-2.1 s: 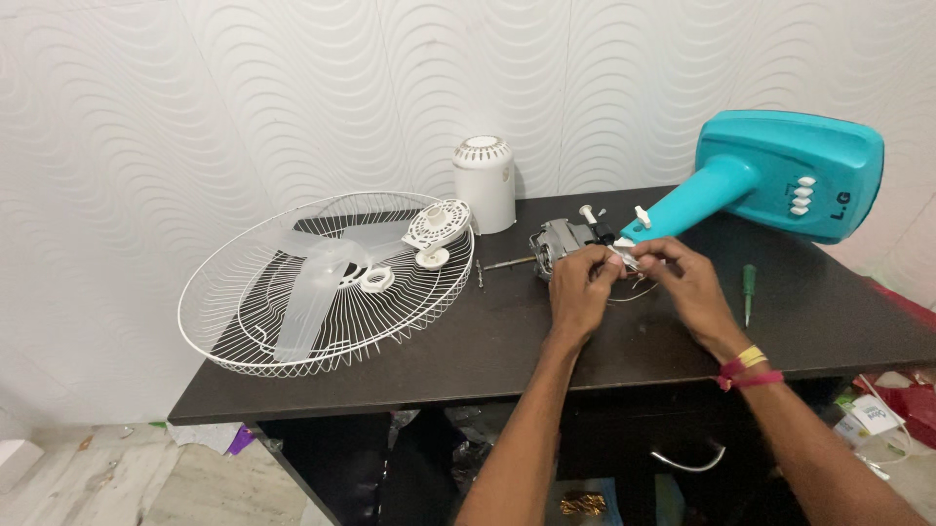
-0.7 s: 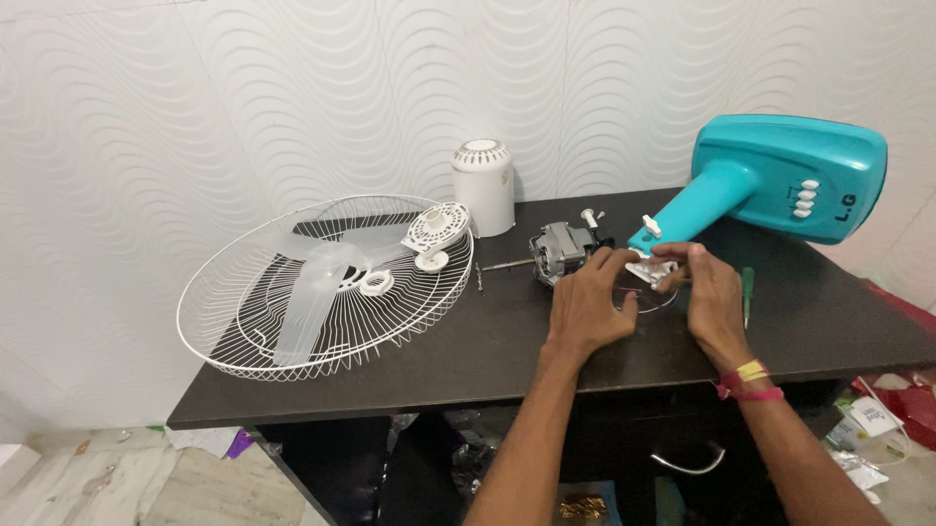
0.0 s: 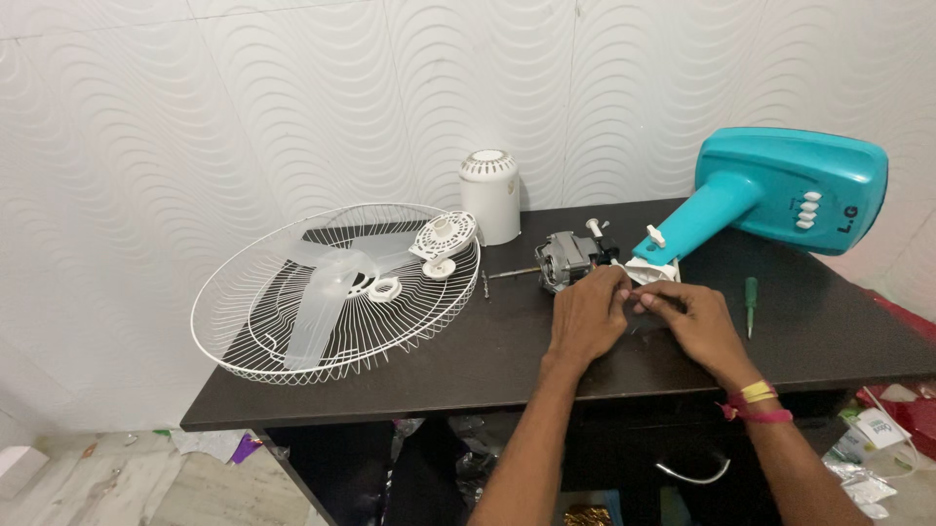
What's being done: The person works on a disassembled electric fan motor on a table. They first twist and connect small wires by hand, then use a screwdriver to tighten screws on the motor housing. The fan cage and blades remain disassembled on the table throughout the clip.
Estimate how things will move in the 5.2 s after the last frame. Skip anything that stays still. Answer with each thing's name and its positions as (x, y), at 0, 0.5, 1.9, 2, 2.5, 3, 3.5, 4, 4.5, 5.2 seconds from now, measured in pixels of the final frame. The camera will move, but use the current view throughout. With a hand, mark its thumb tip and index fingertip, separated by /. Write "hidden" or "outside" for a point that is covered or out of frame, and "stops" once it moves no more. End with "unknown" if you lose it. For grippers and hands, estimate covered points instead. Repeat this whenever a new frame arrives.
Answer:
bundle of thin coloured wires: (638, 300) (636, 299) (650, 299) (654, 302) (654, 303) (653, 303) (651, 302) (649, 301) (648, 297) (685, 311)
left hand: (623, 291)/(621, 289) (630, 294)/(631, 289) (633, 293)/(628, 286) (642, 303)/(629, 290) (631, 294)/(627, 287) (623, 298)/(628, 290) (632, 299)/(630, 288) (636, 287)/(630, 285) (630, 281)/(624, 285) (626, 279)/(621, 282)
right hand: (641, 296)/(634, 290) (647, 297)/(645, 290) (645, 294)/(644, 289) (646, 292)/(643, 285) (648, 295)/(645, 283) (640, 300)/(644, 293) (643, 294)/(658, 286) (649, 292)/(656, 280) (644, 294)/(649, 285) (702, 274)/(692, 290)

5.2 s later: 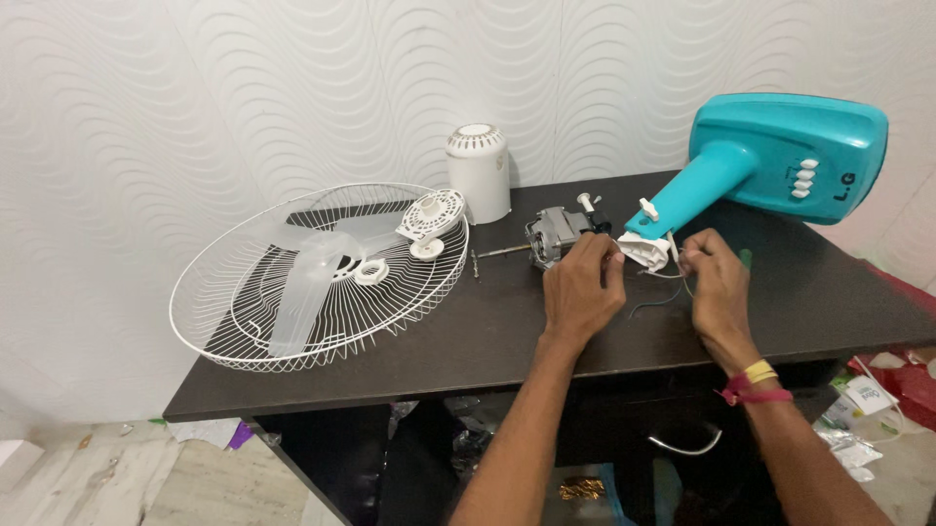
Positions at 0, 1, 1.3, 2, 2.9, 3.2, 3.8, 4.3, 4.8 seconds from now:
grey metal fan motor: (560, 234) (562, 235) (564, 235) (567, 238) (562, 250) (554, 254) (550, 250) (544, 247) (547, 240)
left hand: (617, 255)/(612, 258) (607, 247)/(608, 246) (614, 245)/(611, 244) (576, 240)/(540, 219) (512, 275)/(541, 224) (511, 284)/(540, 224) (581, 290)/(532, 224) (571, 289)/(525, 220) (546, 271)/(547, 224)
right hand: (695, 248)/(684, 264) (729, 243)/(707, 232) (726, 231)/(692, 234) (653, 257)/(656, 246) (636, 276)/(636, 257) (600, 328)/(594, 260) (631, 280)/(628, 259) (692, 265)/(730, 243) (696, 272)/(709, 254)

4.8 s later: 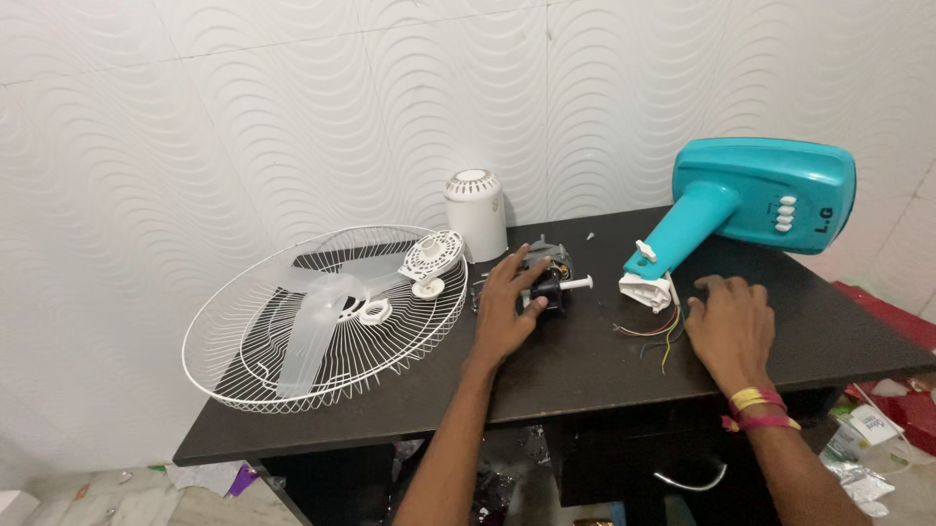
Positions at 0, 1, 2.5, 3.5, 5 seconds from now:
green-handled screwdriver: hidden (703, 282) (575, 290) (559, 285) (566, 290)
left hand: (546, 303)/(546, 259) (524, 278)/(522, 268) (522, 281)/(523, 264) (523, 285)/(524, 269) (528, 289)/(526, 272)
right hand: (692, 303)/(703, 285) (697, 277)/(725, 265) (580, 290)/(579, 280) (570, 299)/(561, 281) (575, 288)/(580, 290)

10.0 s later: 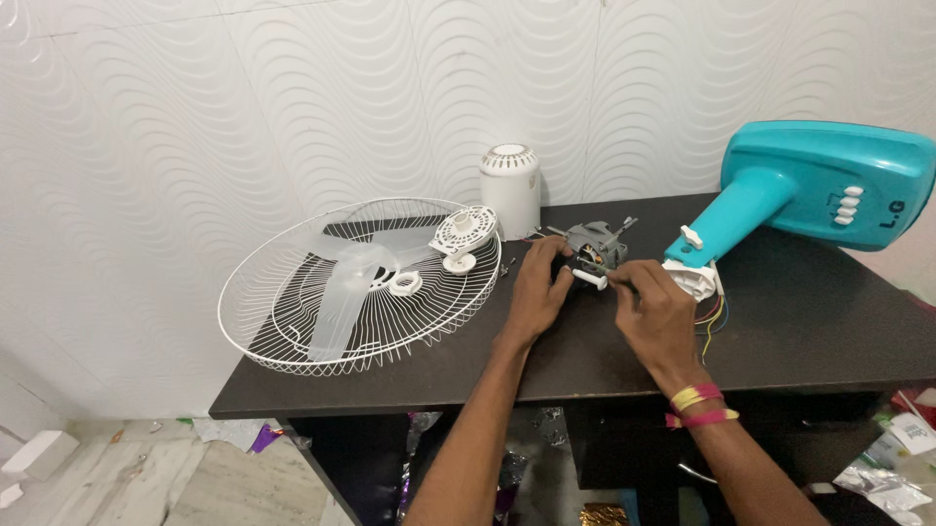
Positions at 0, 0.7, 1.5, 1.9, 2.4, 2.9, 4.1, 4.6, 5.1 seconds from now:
green-handled screwdriver: (607, 272) (604, 272) (610, 274) (607, 272) (609, 275) (613, 268) (604, 247) (617, 240) (615, 233)
left hand: (566, 270)/(566, 251) (566, 270)/(566, 253) (567, 271)/(566, 252) (567, 271)/(567, 252) (567, 271)/(566, 251) (552, 270)/(567, 252) (557, 269)/(566, 250) (547, 277)/(564, 244) (554, 276)/(564, 249)
right hand: (613, 281)/(614, 272) (615, 281)/(614, 271) (614, 275)/(626, 267) (617, 287)/(614, 274) (621, 271)/(624, 274) (627, 268)/(623, 264) (610, 227)/(610, 230) (606, 251)/(615, 236) (608, 244)/(613, 230)

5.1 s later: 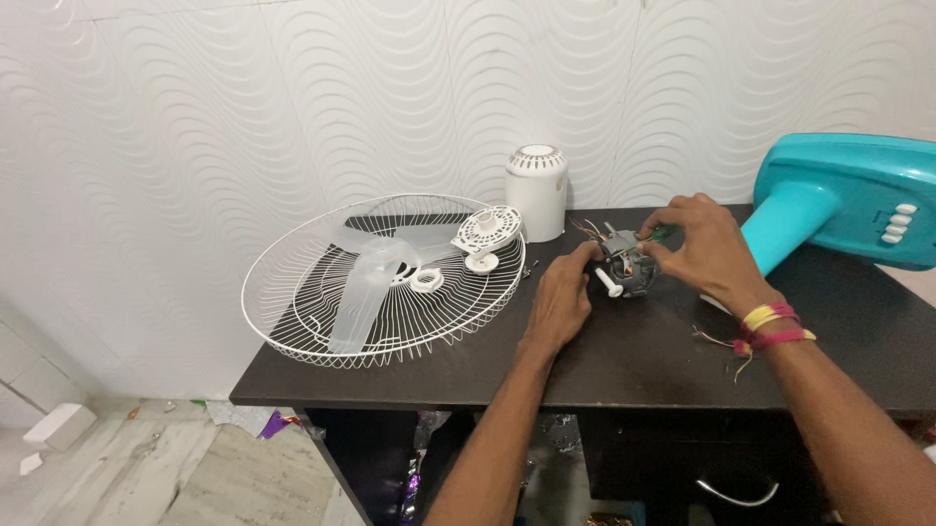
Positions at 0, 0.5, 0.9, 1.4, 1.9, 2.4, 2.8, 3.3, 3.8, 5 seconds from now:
green-handled screwdriver: (649, 238) (649, 238) (650, 240) (651, 240) (644, 236) (640, 235) (628, 238) (617, 236) (630, 233) hidden
left hand: (582, 278)/(595, 251) (579, 279)/(593, 250) (579, 280)/(595, 252) (579, 279)/(594, 251) (579, 284)/(599, 258) (582, 285)/(591, 250) (580, 279)/(591, 248) (581, 280)/(588, 249) (584, 279)/(593, 251) (595, 299)/(616, 248)
right hand: (641, 249)/(648, 235) (640, 249)/(648, 235) (641, 250)/(647, 238) (640, 249)/(648, 235) (637, 246)/(642, 235) (635, 246)/(638, 238) (627, 250)/(628, 240) (622, 249)/(611, 237) (623, 242)/(624, 225) (605, 298)/(634, 253)

